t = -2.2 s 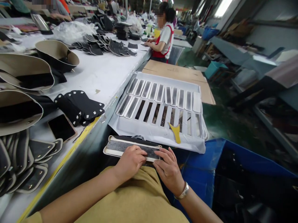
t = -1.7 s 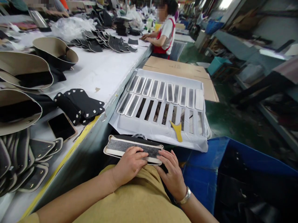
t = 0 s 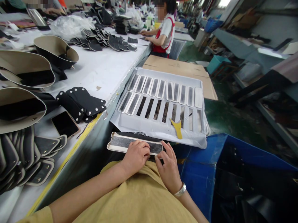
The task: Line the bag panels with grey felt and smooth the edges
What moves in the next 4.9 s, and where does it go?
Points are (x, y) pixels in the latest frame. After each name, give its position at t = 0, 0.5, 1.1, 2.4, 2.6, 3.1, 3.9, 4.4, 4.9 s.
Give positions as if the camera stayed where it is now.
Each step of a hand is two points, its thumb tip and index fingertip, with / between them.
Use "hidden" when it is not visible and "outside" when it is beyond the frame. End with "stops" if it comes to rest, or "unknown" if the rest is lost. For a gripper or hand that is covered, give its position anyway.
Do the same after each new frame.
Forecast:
black bag with grey felt panel: (135, 146) (135, 146) (136, 145) (134, 145) (134, 144) (133, 142) (133, 143) (134, 140) (134, 139)
left hand: (149, 155)/(148, 157) (148, 155)/(148, 156) (139, 153)/(137, 155) (125, 149)/(125, 151) (121, 148)/(120, 146) (114, 145)/(114, 147) (114, 149)/(117, 145) (112, 146)/(117, 145) (113, 143)/(115, 143)
right hand: (158, 156)/(158, 160) (158, 166)/(151, 157) (153, 167)/(148, 155) (134, 161)/(132, 151) (132, 160)/(129, 149) (127, 158)/(126, 148) (128, 152)/(125, 145) (125, 149)/(121, 145) (122, 142)/(123, 146)

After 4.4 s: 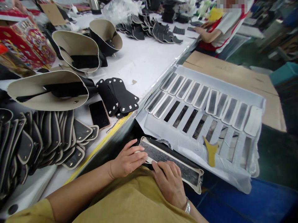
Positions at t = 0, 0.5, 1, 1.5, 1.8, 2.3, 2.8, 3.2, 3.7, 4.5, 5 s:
black bag with grey felt panel: (169, 164) (170, 162) (169, 162) (168, 165) (169, 160) (167, 160) (167, 164) (167, 163) (163, 161) (166, 166) (166, 165)
left hand: (142, 161)/(148, 162) (143, 158)/(145, 157) (143, 156)/(141, 156) (140, 156)/(140, 159) (142, 153)/(141, 154) (138, 152)/(139, 147) (138, 153)/(141, 141) (152, 172)/(160, 143) (152, 169)/(160, 149) (156, 177)/(164, 152) (155, 170)/(162, 149)
right hand: (156, 171)/(152, 163) (154, 161)/(153, 165) (154, 159)/(153, 157) (156, 180)/(151, 165) (153, 172)/(150, 158) (147, 166)/(143, 153) (159, 175)/(165, 157) (162, 181)/(169, 148) (154, 175)/(161, 154) (164, 187)/(167, 156) (163, 176)/(166, 151)

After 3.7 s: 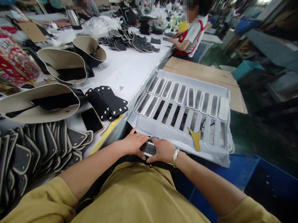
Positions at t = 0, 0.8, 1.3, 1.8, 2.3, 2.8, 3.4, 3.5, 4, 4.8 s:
black bag with grey felt panel: (154, 149) (157, 153) (156, 152) (161, 153) (158, 152) (162, 151) (159, 154) stops
yellow plastic scraper: (196, 138) (196, 138) (196, 138) (196, 138) (196, 138) (197, 144) (199, 153) (199, 160) (184, 166) (188, 167)
left hand: (145, 157)/(150, 141) (149, 163)/(154, 142) (148, 158)/(152, 140) (142, 149)/(139, 134) (147, 155)/(150, 136) (175, 173)/(179, 149) (178, 177)/(184, 152) (178, 177)/(191, 158) (176, 179)/(190, 162) (178, 174)/(189, 147)
right hand: (148, 162)/(152, 144) (157, 170)/(157, 145) (154, 160)/(156, 141) (149, 161)/(153, 143) (203, 145)/(205, 144) unknown

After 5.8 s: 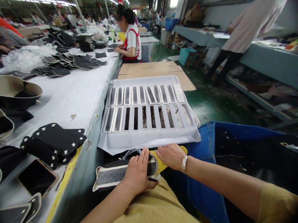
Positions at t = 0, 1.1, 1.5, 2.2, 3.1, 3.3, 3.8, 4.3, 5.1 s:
yellow plastic scraper: (164, 159) (164, 160) (164, 160) (165, 161) (154, 138) (148, 145) (167, 150) (180, 178) (167, 171)
left hand: (155, 181)/(148, 150) (157, 181)/(149, 154) (156, 182)/(148, 154) (156, 180)/(150, 158) (155, 182)/(150, 160) (155, 181)/(149, 159) (151, 185)/(148, 156) (159, 180)/(152, 155) (157, 176)/(156, 149)
right hand: (156, 152)/(160, 155) (155, 153)/(160, 155) (154, 152)/(160, 154) (155, 155)/(160, 157) (149, 134)/(145, 139) (142, 144)/(139, 149) (162, 148)/(156, 146) (178, 185)/(178, 174) (169, 174)/(168, 169)

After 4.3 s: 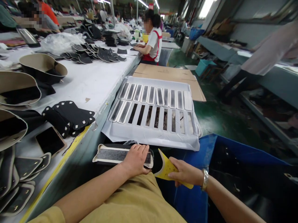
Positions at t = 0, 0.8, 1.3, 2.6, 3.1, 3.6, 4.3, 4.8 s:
yellow plastic scraper: (170, 170) (160, 162) (158, 162) (157, 164) (157, 165) (156, 162) (152, 158) (176, 158)
left hand: (150, 169)/(149, 146) (150, 165)/(154, 141) (148, 165)/(154, 143) (148, 164)/(155, 146) (145, 183)/(152, 147) (146, 177)/(151, 144) (146, 171)/(150, 138) (143, 169)/(145, 146)
right hand: (167, 175)/(169, 168) (161, 165)/(161, 162) (160, 165)/(159, 161) (154, 166)/(155, 162) (154, 167)/(157, 164) (154, 166)/(156, 162) (150, 160)/(154, 158) (166, 155)/(167, 154)

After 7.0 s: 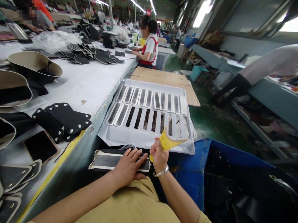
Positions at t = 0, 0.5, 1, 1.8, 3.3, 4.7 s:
yellow plastic scraper: (165, 145) (169, 148) (164, 156) (150, 154) (105, 148) (101, 146)
left hand: (146, 177)/(147, 155) (143, 179)/(145, 153) (142, 177)/(143, 152) (144, 180)/(143, 156) (80, 147)/(102, 146) (86, 156)/(95, 158)
right hand: (159, 138)/(156, 139) (160, 142)/(156, 142) (158, 150)/(156, 149) (142, 153)/(140, 151) (97, 142)/(107, 143) (88, 148)/(97, 146)

